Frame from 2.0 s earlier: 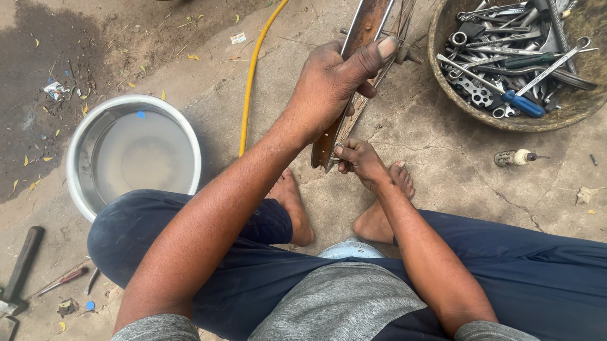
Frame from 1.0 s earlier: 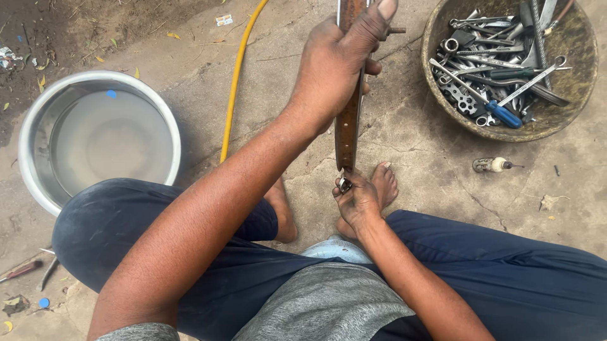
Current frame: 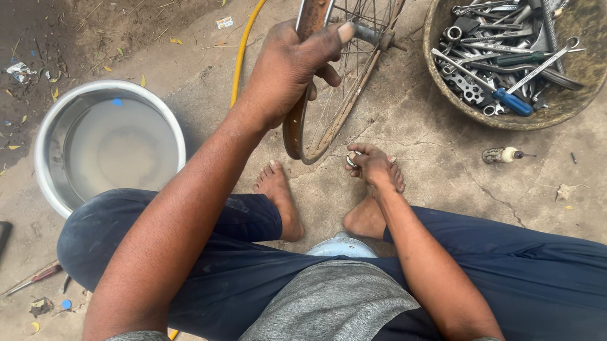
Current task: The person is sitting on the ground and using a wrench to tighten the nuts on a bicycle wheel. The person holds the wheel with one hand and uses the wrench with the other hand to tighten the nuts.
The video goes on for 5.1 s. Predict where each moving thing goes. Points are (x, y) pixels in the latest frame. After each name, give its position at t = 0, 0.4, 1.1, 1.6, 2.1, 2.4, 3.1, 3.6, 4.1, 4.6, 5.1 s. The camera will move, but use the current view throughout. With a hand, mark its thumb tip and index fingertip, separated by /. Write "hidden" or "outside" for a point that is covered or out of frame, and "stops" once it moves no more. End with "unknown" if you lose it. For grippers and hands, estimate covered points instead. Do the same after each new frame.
rusty spoked bicycle wheel: (340, 62) (348, 65) (353, 66) (344, 66) (343, 66) (345, 68) (345, 72) (348, 72) (351, 54) (372, 47) (360, 37)
small ring-shaped spoke wrench: (353, 158) (324, 143) (326, 143) (327, 144) (324, 146) (323, 144) (321, 146) (312, 147) (301, 149) (291, 151) (291, 155)
left hand: (346, 37)/(337, 51) (376, 48)/(360, 64) (390, 62)/(369, 72) (373, 50)/(358, 59) (382, 54)/(365, 66) (380, 56)/(363, 64) (383, 59)/(365, 64) (384, 53)/(366, 60) (383, 55)/(365, 61) (370, 37)/(359, 47) (355, 36)/(358, 44)
right hand: (352, 157)/(349, 150) (324, 140)/(321, 132) (321, 141)/(322, 141) (333, 144)/(328, 133) (327, 139)/(324, 139) (323, 140)/(323, 136) (324, 138)/(321, 139) (319, 136)/(322, 127) (316, 139)/(320, 140) (290, 150)/(294, 154) (291, 150)/(295, 152)

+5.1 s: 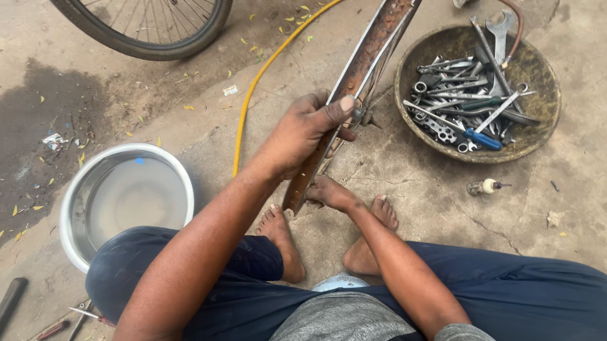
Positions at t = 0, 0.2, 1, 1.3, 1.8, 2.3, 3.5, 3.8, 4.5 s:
rusty spoked bicycle wheel: (353, 102) (354, 102) (335, 97) (331, 97) (333, 98) (332, 97) (341, 101) stops
small ring-shaped spoke wrench: (300, 197) (300, 199) (300, 205) (305, 211) (302, 213) (301, 217) (304, 210) hidden hidden
left hand: (349, 103)/(352, 107) (360, 117)/(339, 90) (343, 103)/(319, 68) (335, 101)/(313, 70) (340, 106)/(318, 74) (340, 105)/(317, 74) (352, 116)/(327, 83) (351, 112)/(327, 81) (347, 110)/(327, 87)
right hand: (300, 194)/(304, 195) (295, 197)/(301, 198) (300, 198)/(298, 205) (300, 197)/(303, 199) (295, 198)/(296, 197) (291, 202)/(294, 207) (303, 196)/(304, 197) (294, 200)/(300, 203) (298, 202)/(300, 207)

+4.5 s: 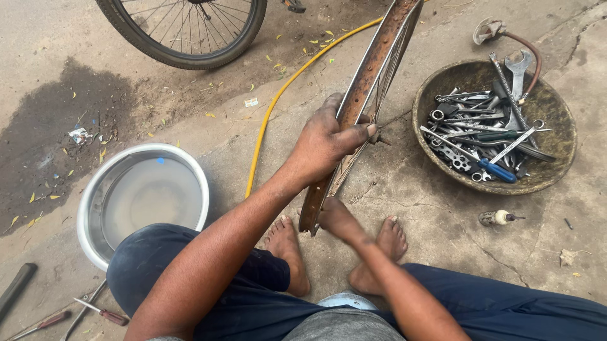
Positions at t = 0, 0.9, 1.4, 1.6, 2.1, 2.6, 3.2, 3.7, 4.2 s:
left hand: (372, 127)/(351, 104) (370, 126)/(350, 102) (376, 132)/(358, 108) (379, 136)/(360, 108) (374, 130)/(357, 109) (370, 125)/(351, 99) (361, 117)/(340, 90) (374, 124)/(355, 105) (363, 116)/(344, 94)
right hand: (311, 213)/(312, 218) (310, 208)/(312, 216) (311, 210)/(313, 218) (308, 213)/(306, 220) (307, 211)/(307, 220) (311, 210)/(304, 208) (319, 212)/(313, 209) (312, 209)/(312, 205) (320, 206)/(313, 211)

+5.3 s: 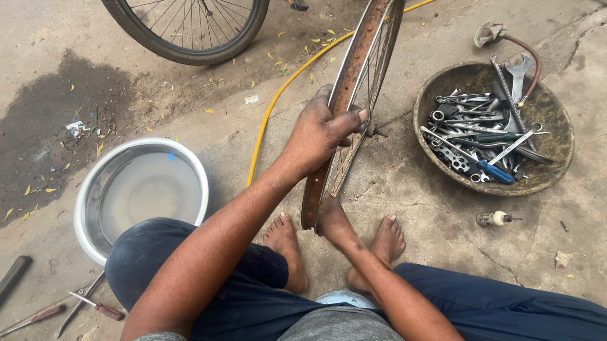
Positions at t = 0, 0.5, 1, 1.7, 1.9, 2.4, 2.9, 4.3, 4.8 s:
left hand: (365, 111)/(343, 89) (371, 117)/(351, 94) (361, 110)/(338, 84) (357, 104)/(337, 83) (353, 103)/(334, 80) (365, 115)/(349, 93) (370, 120)/(352, 100) (382, 129)/(358, 101) (384, 126)/(362, 103)
right hand: (313, 206)/(311, 205) (311, 209)/(313, 216) (321, 195)/(323, 203) (327, 206)/(324, 217) (325, 206)/(323, 217) (316, 206)/(317, 205) (316, 207)/(316, 213) (311, 209)/(306, 211) (304, 209)/(307, 213)

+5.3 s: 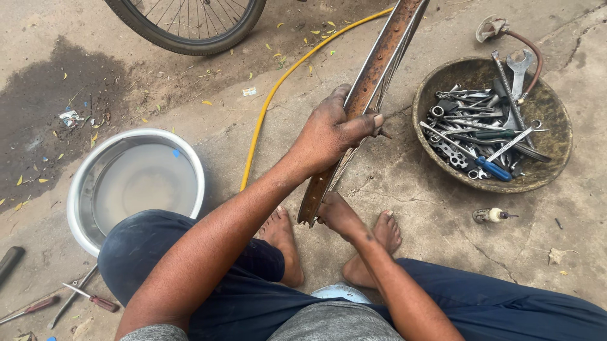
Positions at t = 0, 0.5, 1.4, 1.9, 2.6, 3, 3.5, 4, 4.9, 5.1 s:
rusty spoked bicycle wheel: (363, 112) (358, 111) (363, 111) (359, 111) (361, 110) (358, 109) (356, 109) (356, 121) (348, 153) (346, 151)
small ring-shaped spoke wrench: hidden (310, 217) (318, 216) (315, 219) (317, 220) (318, 221) (321, 225) (314, 222) (336, 233) (338, 234)
left hand: (380, 119)/(362, 104) (377, 114)/(360, 97) (382, 118)/(361, 101) (379, 114)/(362, 103) (378, 115)/(358, 101) (373, 112)/(353, 92) (369, 108)/(345, 85) (376, 110)/(357, 84) (377, 113)/(373, 116) (366, 106)/(364, 109)
right hand: (314, 205)/(315, 210) (309, 216)/(301, 210) (313, 207)/(308, 206) (311, 206)/(307, 207) (308, 206)/(307, 213) (309, 201)/(311, 208) (318, 209)/(311, 213) (313, 214)/(309, 213) (338, 255)/(335, 251) (341, 238)/(340, 235)

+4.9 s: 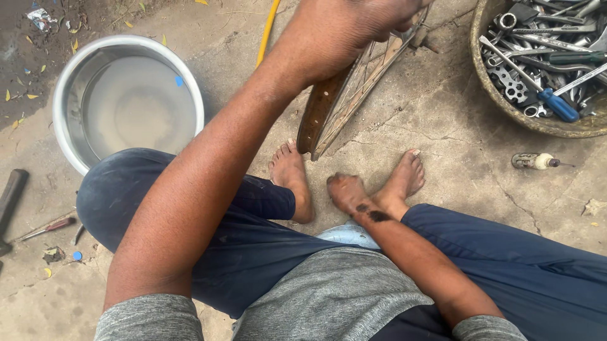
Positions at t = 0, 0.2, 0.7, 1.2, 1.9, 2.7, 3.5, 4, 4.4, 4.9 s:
rusty spoked bicycle wheel: (358, 71) (356, 67) (360, 63) (355, 65) (381, 4) (372, 6) (408, 12) (409, 21) (395, 15) outside
small ring-shaped spoke wrench: (337, 183) (339, 181) (332, 154) (332, 154) hidden hidden (410, 123) (465, 77) (468, 58) (441, 69)
left hand: (407, 6)/(399, 12) outside/(388, 0) outside outside outside outside (423, 33)/outside (411, 40)/outside (391, 26)/outside (373, 8)/outside
right hand: (338, 190)/(336, 185) (343, 173)/(342, 169) (345, 164)/(343, 158) (320, 175)/(324, 163) (323, 152)/(321, 142) (305, 146)/(317, 157) (381, 69)/(375, 84) (466, 56)/(466, 59) (475, 46)/(452, 49) (456, 53)/(442, 42)

